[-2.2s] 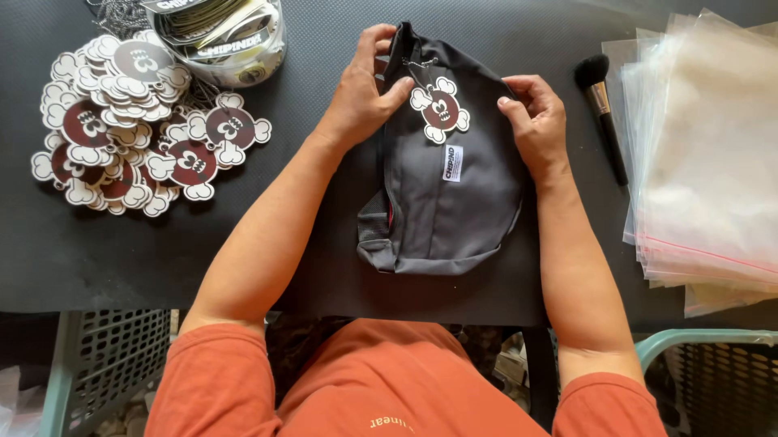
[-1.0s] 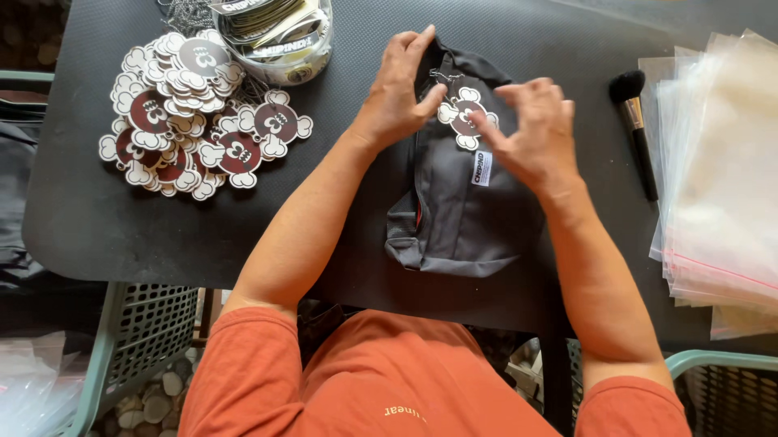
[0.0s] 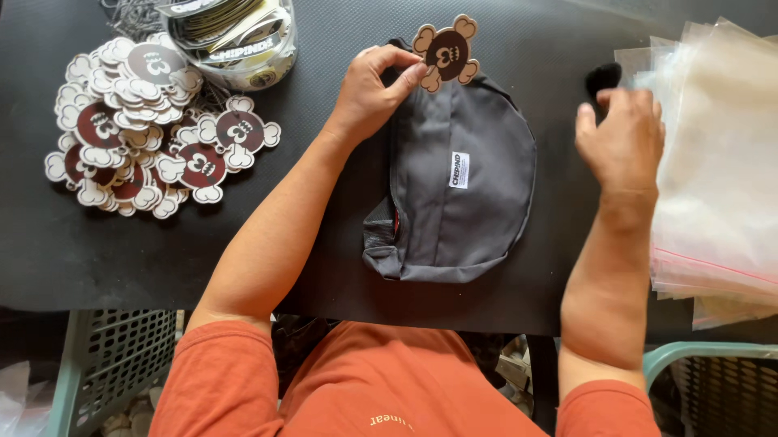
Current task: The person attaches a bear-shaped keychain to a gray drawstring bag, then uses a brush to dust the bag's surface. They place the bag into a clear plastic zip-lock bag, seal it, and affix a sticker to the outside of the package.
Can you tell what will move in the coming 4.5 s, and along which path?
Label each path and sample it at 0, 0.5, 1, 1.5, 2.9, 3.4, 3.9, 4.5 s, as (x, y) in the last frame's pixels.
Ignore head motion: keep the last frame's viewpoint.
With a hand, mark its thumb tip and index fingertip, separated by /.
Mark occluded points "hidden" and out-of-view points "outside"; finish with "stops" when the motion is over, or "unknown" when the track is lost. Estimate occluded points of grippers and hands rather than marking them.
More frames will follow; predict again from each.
skull-and-crossbones keychain tag: (446, 53) (439, 65) (454, 121) (443, 122) stops
black makeup brush: (604, 87) (603, 91) (595, 109) (606, 138) stops
left hand: (424, 71)/(421, 73) (421, 70)/(420, 76) (429, 111)/(432, 111) (417, 85)/(425, 56) unknown
right hand: (585, 109)/(598, 100) (598, 113)/(608, 111) (602, 130)/(609, 117) (467, 135)/(469, 92) (516, 106)/(510, 99) (514, 107)/(511, 101) (513, 110)/(510, 97) (457, 96)/(459, 90)

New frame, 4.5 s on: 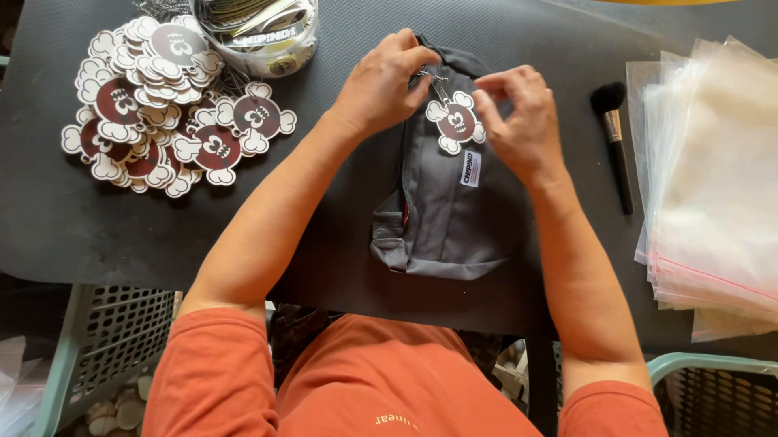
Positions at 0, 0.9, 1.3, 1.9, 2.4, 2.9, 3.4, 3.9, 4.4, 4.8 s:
gray fabric waist bag: (461, 168) (461, 168) (466, 168) (462, 168) (459, 166) (467, 170) (436, 222) (399, 252) (409, 242) (430, 234)
skull-and-crossbones keychain tag: (457, 121) (461, 123) (501, 227) stops
clear zip-lock bag: (720, 168) (720, 168) (720, 168) (720, 168) outside outside (588, 92) (494, 86) (482, 82) (497, 86)
left hand: (429, 79)/(435, 62) (441, 88)/(435, 86) (444, 124)/(399, 99) (427, 141)/(414, 117) (428, 120)/(404, 90) (446, 111)/(436, 104) (404, 171)/(398, 146) (369, 218)/(364, 185) (380, 211)/(379, 179) (419, 183)/(445, 135)
right hand: (476, 94)/(478, 90) (450, 95)/(450, 93) (608, 171)/(623, 164) (649, 230)/(671, 229) (680, 231)/(684, 237) (746, 229)/(742, 231) (522, 108)/(525, 113) (436, 112)/(429, 89) (499, 81)/(531, 60) (516, 131)/(533, 126)

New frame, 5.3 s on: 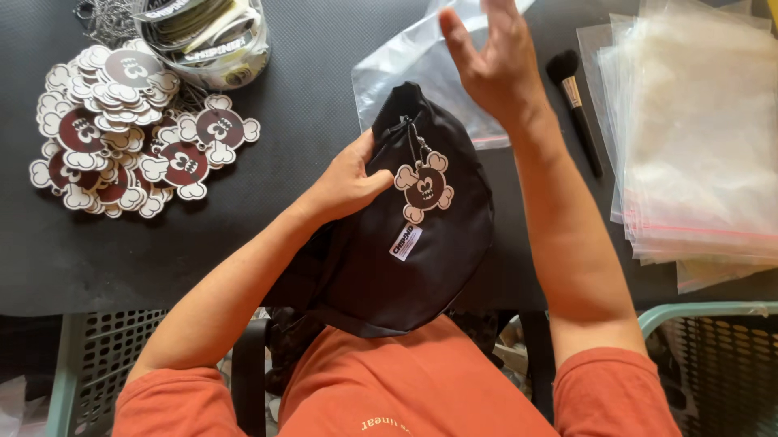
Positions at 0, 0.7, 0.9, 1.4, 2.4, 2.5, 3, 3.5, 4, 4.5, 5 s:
gray fabric waist bag: (406, 223) (407, 227) (409, 226) (416, 235) (414, 239) (414, 239) (448, 248) (454, 252) (446, 250) (436, 251) (428, 224)
clear zip-lock bag: (443, 70) (420, 68) (436, 70) (454, 81) (425, 76) (424, 76) (419, 77) (417, 73) (419, 77) (424, 74) (428, 72)
left hand: (385, 172)/(404, 121) (389, 177)/(410, 126) (394, 179)/(411, 120) (385, 111)/(403, 55) (335, 8)/(324, 21) (334, 7)/(324, 15) (417, 172)/(412, 149) (414, 141)/(412, 146) (424, 155)/(414, 150) (428, 123)/(419, 125) (429, 139)/(424, 145)

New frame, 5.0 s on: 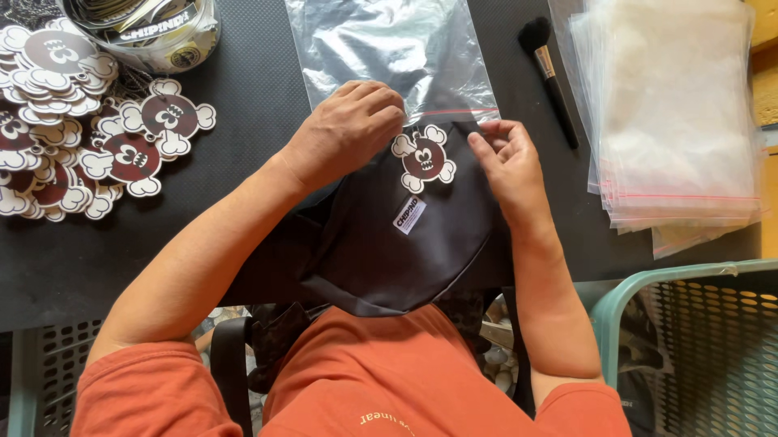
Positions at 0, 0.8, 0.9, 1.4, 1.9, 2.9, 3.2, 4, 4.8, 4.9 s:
gray fabric waist bag: (405, 206) (395, 172) (394, 144) (395, 136) (396, 103) (399, 111) (399, 117) (405, 91) (402, 79) (401, 64)
clear zip-lock bag: (391, 42) (387, 46) (388, 44) (389, 48) (387, 45) (397, 52) stops
left hand: (399, 116)/(393, 123) (390, 121)/(393, 128) (390, 122)/(393, 129) (386, 141)/(390, 146) (344, 138)/(343, 145) (323, 152)/(323, 144) (325, 155)/(329, 151) (330, 156)/(339, 150) stops
right hand: (472, 142)/(485, 128) (409, 267)/(389, 259) (418, 243)/(401, 234) (437, 236)/(419, 219) (453, 183)/(442, 165) (491, 128)/(495, 103) (416, 244)/(416, 211) (434, 186)/(438, 173) (393, 184)/(392, 178) (389, 169)/(392, 163)

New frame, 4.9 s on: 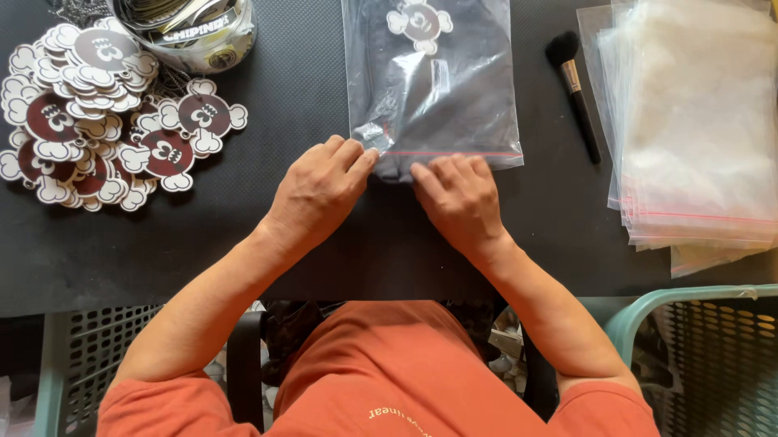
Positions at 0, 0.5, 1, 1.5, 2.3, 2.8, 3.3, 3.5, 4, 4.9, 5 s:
gray fabric waist bag: (433, 76) (429, 55) (435, 56) (442, 73) (441, 71) (446, 79) stops
clear zip-lock bag: (430, 68) (428, 67) (430, 70) (438, 85) (434, 85) (438, 85) stops
left hand: (360, 162)/(366, 160) (362, 162)/(363, 165) (375, 159)/(384, 156) (384, 175)/(391, 176) (376, 180)/(385, 176) (373, 192)/(374, 196) (413, 195)/(421, 190) (420, 192)/(418, 194) (415, 195)/(415, 197) (411, 201)/(412, 203) (411, 200)/(412, 202)
right hand: (413, 177)/(416, 171) (421, 165)/(438, 123) (493, 161)/(487, 150) (496, 178)/(495, 163) (476, 183)/(479, 162) (518, 198)/(511, 192) (496, 205)/(490, 189) (474, 203)/(472, 187) (468, 200)/(463, 195) stops

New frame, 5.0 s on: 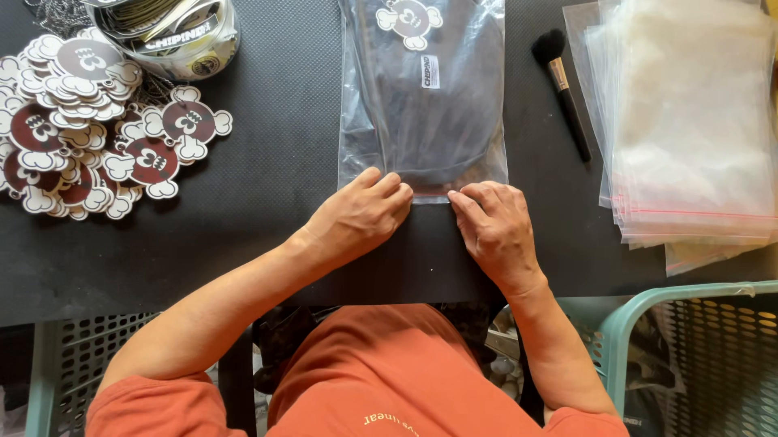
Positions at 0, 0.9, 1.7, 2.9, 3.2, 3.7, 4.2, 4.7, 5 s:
right hand: (455, 202)/(453, 193) (468, 208)/(471, 192) (473, 209)/(472, 193) (474, 215)/(460, 193) (473, 215)/(459, 193) (500, 203)/(497, 186) (512, 212)/(499, 192) (508, 213)/(497, 192) (500, 215)/(487, 191)

